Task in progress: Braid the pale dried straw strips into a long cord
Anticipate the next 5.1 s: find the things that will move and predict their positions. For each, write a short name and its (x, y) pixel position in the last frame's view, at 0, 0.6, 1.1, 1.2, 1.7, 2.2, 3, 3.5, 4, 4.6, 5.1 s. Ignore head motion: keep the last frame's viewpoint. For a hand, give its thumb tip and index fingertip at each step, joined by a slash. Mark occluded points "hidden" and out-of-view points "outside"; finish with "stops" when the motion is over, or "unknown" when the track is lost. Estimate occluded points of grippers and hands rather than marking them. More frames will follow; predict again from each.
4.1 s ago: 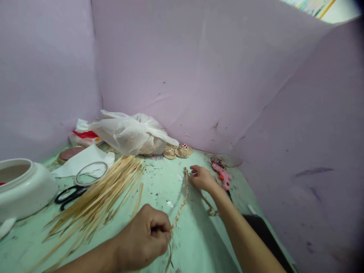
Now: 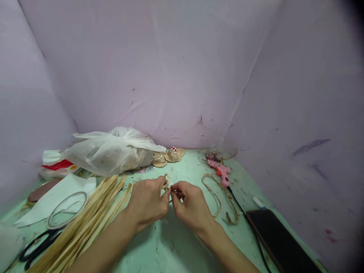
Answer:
braided straw cord: (170, 190) (167, 189) (163, 186) (166, 190) (168, 192) (171, 192) (172, 191) (175, 193) (174, 187) (170, 195) (178, 177)
left hand: (168, 191)/(165, 189) (164, 193)/(164, 195) (161, 189)/(163, 190) (162, 190)/(165, 194) (171, 190)/(170, 192) (170, 190)/(171, 191) (169, 191)/(171, 194) (167, 192)/(168, 196) (166, 192)/(163, 197) (172, 192)/(164, 196) (165, 176)/(162, 187)
right hand: (175, 194)/(170, 193) (174, 196)/(174, 206) (171, 195)/(169, 188) (171, 195)/(167, 188) (170, 194)/(167, 188) (173, 190)/(172, 184) (174, 190)/(172, 190) (174, 196)/(174, 195) (183, 180)/(176, 189) (175, 194)/(177, 193) (187, 174)/(191, 177)

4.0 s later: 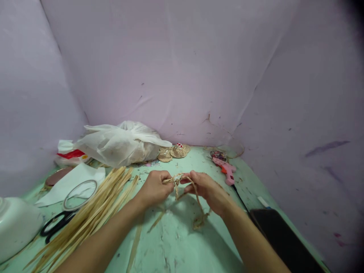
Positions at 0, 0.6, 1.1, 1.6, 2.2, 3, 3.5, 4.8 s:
braided straw cord: (181, 180) (177, 188) (185, 171) (193, 163) (182, 181) (181, 183) (181, 184) (179, 189)
left hand: (172, 185)/(169, 189) (179, 184)/(171, 187) (173, 169)/(169, 179) (91, 141)/(88, 141) (163, 166)/(154, 178) (184, 198)/(177, 209) (172, 184)/(164, 193) (173, 188)/(179, 182)
right hand: (190, 174)/(183, 182) (182, 187)/(183, 186) (194, 169)/(197, 172) (215, 165)/(214, 171) (194, 171)/(186, 171) (180, 174)/(176, 181) (188, 181)/(186, 182) (181, 194)/(181, 197)

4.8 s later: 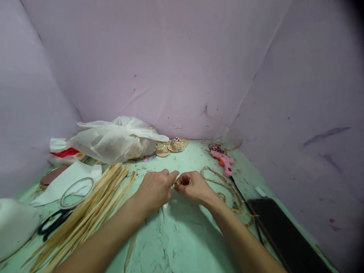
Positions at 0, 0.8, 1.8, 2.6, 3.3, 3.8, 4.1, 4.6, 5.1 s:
braided straw cord: (176, 183) (174, 176) (176, 161) (176, 157) (176, 164) stops
left hand: (170, 182)/(176, 176) (169, 178)/(165, 185) unknown
right hand: (178, 188)/(178, 190) (179, 178)/(176, 177) (178, 160)/(177, 162) (177, 158)/(175, 159) (180, 169)/(179, 171) (180, 171)/(179, 174) (182, 174)/(181, 177) (176, 165)/(172, 165) (175, 166)/(172, 166)

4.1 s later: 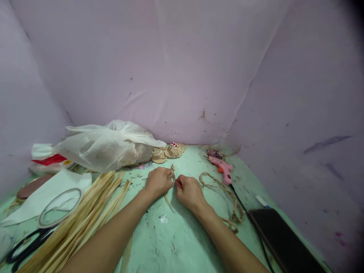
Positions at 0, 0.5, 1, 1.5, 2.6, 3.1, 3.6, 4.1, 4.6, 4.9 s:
left hand: (170, 176)/(169, 181) (172, 171)/(171, 173) (173, 176)/(173, 177) (174, 177)/(176, 179) (168, 172)/(169, 172) unknown
right hand: (180, 182)/(179, 185) (174, 173)/(170, 173) (173, 174)/(170, 174) (174, 178)/(173, 175) (174, 174)/(172, 178) (174, 176)/(171, 177) (173, 175)/(170, 178) (174, 175)/(173, 178) (175, 178)/(172, 177) (176, 178)/(174, 178)

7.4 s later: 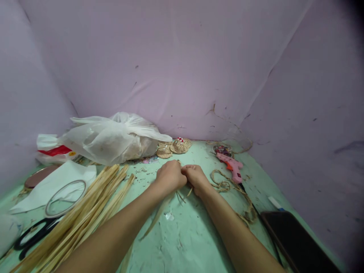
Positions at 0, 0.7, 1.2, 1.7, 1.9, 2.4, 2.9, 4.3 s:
left hand: (179, 180)/(180, 179) (181, 163)/(176, 171) (174, 163)/(174, 163) (178, 175)/(177, 175) (178, 175)/(176, 174) (178, 176)/(174, 174) (177, 175)/(174, 174) (179, 182)/(179, 181)
right hand: (182, 174)/(181, 174) (181, 173)/(183, 175) (181, 173)/(182, 174) (184, 176)/(181, 177) (186, 177)/(183, 175) (182, 183)/(179, 183) (175, 173)/(176, 175) (182, 176)/(180, 176)

